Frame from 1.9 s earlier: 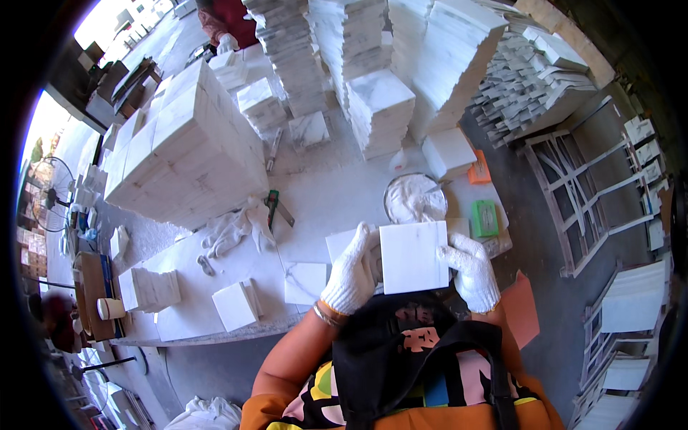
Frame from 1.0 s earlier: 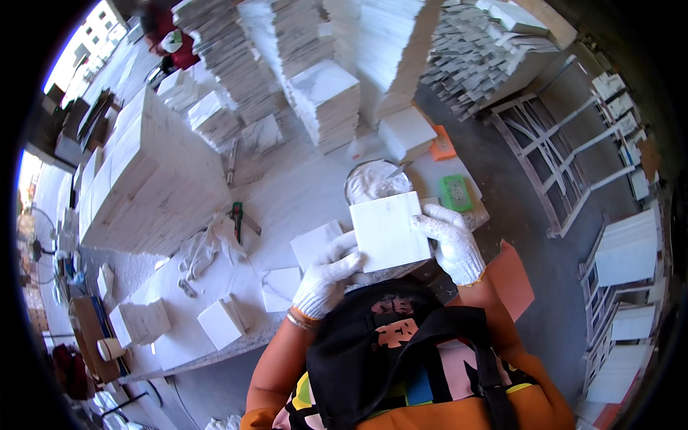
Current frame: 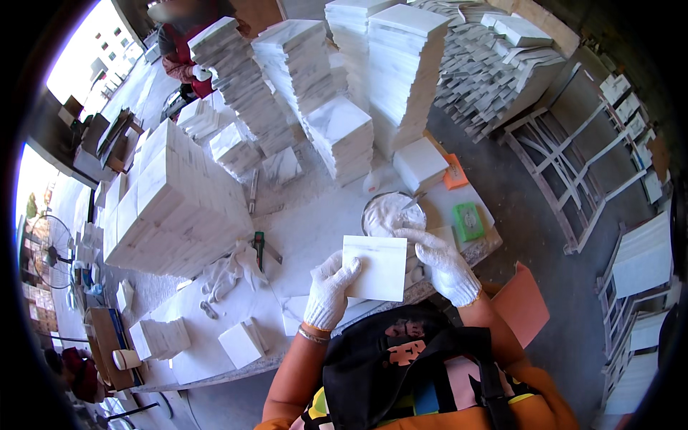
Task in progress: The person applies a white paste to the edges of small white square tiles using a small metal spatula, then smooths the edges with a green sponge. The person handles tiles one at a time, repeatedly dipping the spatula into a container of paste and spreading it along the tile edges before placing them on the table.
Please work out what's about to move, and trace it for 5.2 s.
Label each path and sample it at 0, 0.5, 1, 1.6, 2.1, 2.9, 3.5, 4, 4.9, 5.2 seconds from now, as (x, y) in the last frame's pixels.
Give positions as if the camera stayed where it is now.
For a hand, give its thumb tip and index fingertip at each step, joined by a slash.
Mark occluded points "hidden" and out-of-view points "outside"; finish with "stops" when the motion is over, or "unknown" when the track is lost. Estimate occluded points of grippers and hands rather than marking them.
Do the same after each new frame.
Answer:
white square marble tile: (374, 268) (365, 261) (366, 258) (369, 255) (376, 287) (366, 294) (363, 291) stops
left hand: (356, 261)/(361, 253) (347, 260)/(353, 251) (345, 258)/(354, 252) (349, 260)/(362, 251) (335, 285)/(345, 270) (349, 284)/(360, 273) (348, 286)/(355, 274) (349, 281)/(352, 270) (347, 276)/(354, 265) (346, 275)/(355, 263)
right hand: (416, 249)/(401, 234) (400, 286)/(389, 271) (395, 291)/(387, 265) (385, 287)/(389, 259) (401, 270)/(391, 266) (381, 287)/(379, 273) (385, 291)/(383, 267) (385, 283)/(381, 270) stops

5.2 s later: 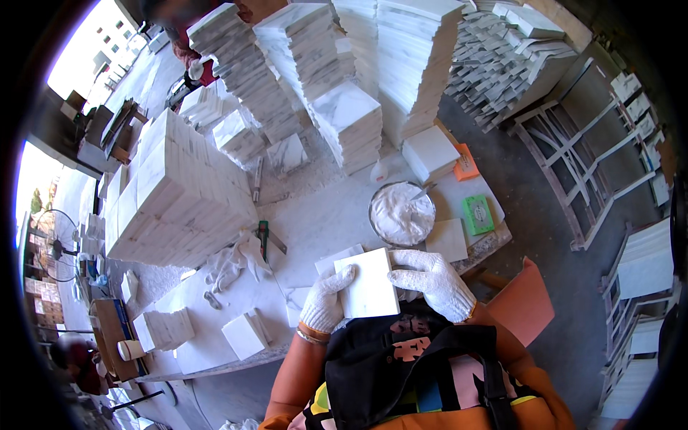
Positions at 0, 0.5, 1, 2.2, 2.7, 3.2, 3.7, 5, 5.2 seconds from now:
white square marble tile: (367, 284) (370, 269) (372, 264) (376, 251) (376, 250) stops
left hand: (351, 269)/(361, 256) (353, 262)/(357, 250) (357, 256)/(357, 247) (359, 242)/(360, 233) (361, 243)/(361, 233) (363, 241)/(364, 232) (366, 240)/(366, 232) stops
right hand: (392, 275)/(385, 261) (433, 231)/(435, 220) (421, 230)/(426, 221) (430, 219)/(426, 213) (439, 214)/(432, 207) (435, 224)/(430, 213) (435, 226)/(432, 214) (429, 220)/(424, 213) (437, 216)/(431, 210)

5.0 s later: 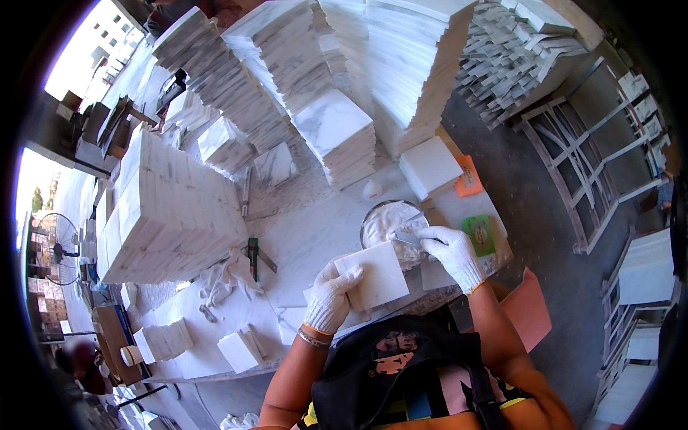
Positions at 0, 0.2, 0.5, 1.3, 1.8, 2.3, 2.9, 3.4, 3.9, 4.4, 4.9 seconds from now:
small white plastic squeeze bottle: (373, 189) (373, 189) (373, 189) (373, 189) (373, 189) (373, 189) (370, 190) (402, 209) (416, 245) (417, 251) (416, 252)
right hand: (425, 243)/(421, 235) (434, 243)/(428, 234) (433, 251)/(428, 238) (434, 255)/(429, 243) (444, 248)/(437, 239) (411, 211)/(418, 198) (371, 199)/(371, 192) (408, 219)/(404, 199) (429, 252)/(427, 232) (432, 252)/(422, 239) (433, 250)/(419, 239)

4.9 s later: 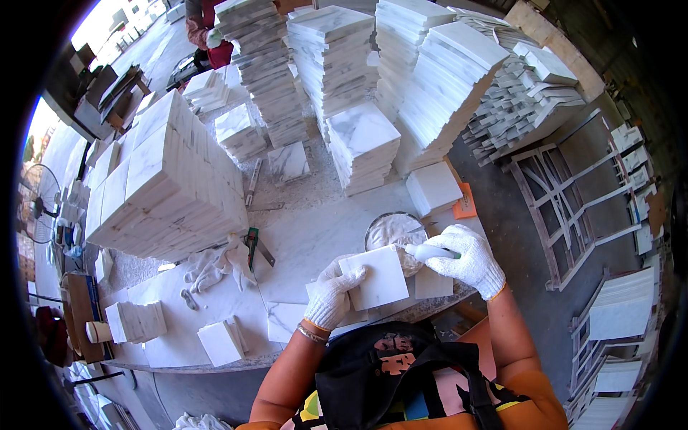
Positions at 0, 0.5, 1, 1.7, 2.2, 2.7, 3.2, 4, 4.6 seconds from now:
small white plastic squeeze bottle: (428, 253) (429, 252) (429, 251) (382, 198) stops
right hand: (435, 258)/(425, 246) (434, 257)/(424, 247) (434, 257)/(427, 245) (380, 205)/(383, 197) (394, 201)/(383, 187) (422, 257)/(424, 251) (427, 250)/(426, 243) (435, 254)/(429, 244) (433, 258)/(431, 245)

